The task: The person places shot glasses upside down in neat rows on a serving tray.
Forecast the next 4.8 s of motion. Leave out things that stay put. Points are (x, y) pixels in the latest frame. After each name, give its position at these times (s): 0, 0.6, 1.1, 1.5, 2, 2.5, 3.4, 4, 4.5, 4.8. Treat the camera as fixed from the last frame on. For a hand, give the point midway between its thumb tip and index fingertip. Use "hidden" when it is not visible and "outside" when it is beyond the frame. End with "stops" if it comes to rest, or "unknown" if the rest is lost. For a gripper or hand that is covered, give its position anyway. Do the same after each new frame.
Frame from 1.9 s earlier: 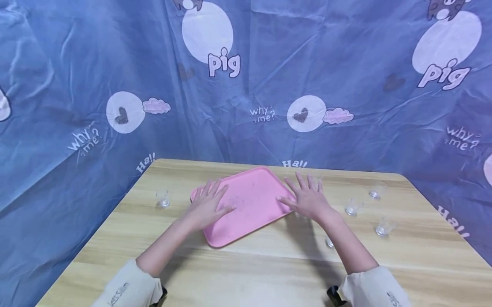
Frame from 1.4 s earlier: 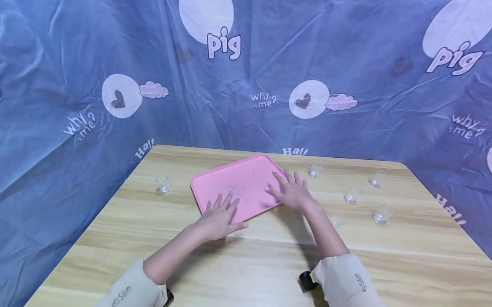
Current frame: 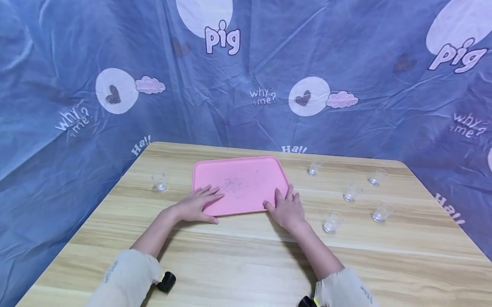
right hand: (276, 197) (278, 191) (275, 193) (272, 200) (270, 201) (286, 186) (288, 189) stops

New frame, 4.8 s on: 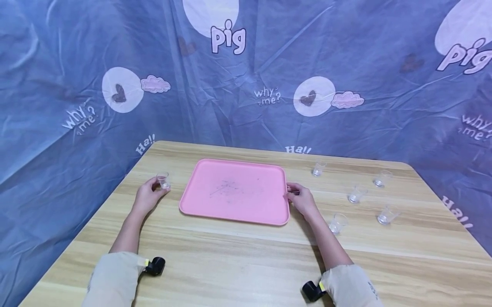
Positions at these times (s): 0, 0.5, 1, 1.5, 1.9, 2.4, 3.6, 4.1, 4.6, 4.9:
clear shot glass: (164, 181) (165, 180) (173, 173) (188, 173) (196, 171) (195, 170) (199, 175) stops
left hand: (168, 185) (171, 184) (179, 175) (193, 173) (196, 172) (193, 171) (205, 168) (205, 167) (191, 177) (191, 182)

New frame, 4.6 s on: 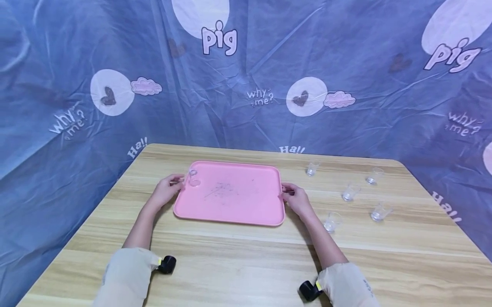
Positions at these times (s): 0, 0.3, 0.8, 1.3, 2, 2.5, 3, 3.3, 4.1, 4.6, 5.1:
clear shot glass: (332, 222) (332, 222) (332, 222) (332, 222) (332, 222) (332, 223) (332, 223) (332, 223) (316, 212) (304, 205) (283, 197)
right hand: (287, 190) (286, 190) (298, 174) (333, 189) (333, 216) (336, 224) (333, 228) (333, 230) (319, 218) (308, 212) (289, 203)

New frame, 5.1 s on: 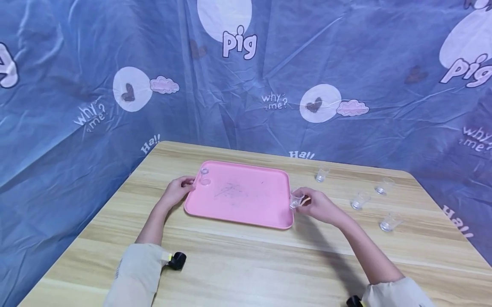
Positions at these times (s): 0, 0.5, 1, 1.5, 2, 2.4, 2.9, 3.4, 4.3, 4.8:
clear shot glass: (296, 200) (279, 189) (267, 181) (252, 175) (237, 172) (229, 171) (226, 171) (221, 173) (217, 176) (216, 176)
right hand: (300, 206) (282, 196) (270, 188) (255, 180) (240, 178) (236, 177) (234, 171) (223, 169) (218, 172) (217, 169)

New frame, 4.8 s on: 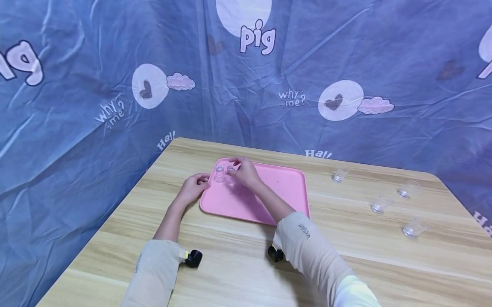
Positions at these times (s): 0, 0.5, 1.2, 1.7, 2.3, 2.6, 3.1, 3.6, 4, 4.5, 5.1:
clear shot glass: (340, 175) (340, 175) (340, 175) (340, 175) (340, 175) (341, 175) (341, 175) (339, 175) (333, 172) (318, 167) (297, 167)
right hand: (232, 167) (270, 158) (335, 161) (355, 169) (348, 178) (347, 180) (346, 181) (345, 180) (337, 176) (322, 173) (301, 172)

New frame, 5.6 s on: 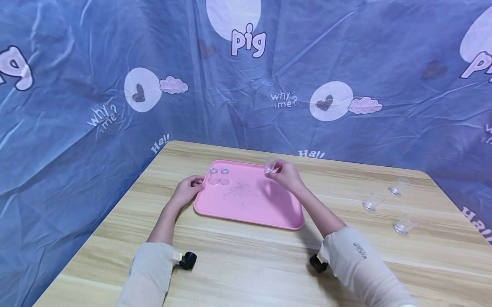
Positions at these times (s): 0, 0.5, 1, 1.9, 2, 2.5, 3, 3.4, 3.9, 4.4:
clear shot glass: (271, 167) (258, 168) (249, 167) (243, 172) (241, 173) (237, 175) stops
right hand: (274, 174) (261, 174) (258, 174) (246, 168) (243, 169) (238, 172) (236, 172) (244, 167) (281, 162) (327, 165)

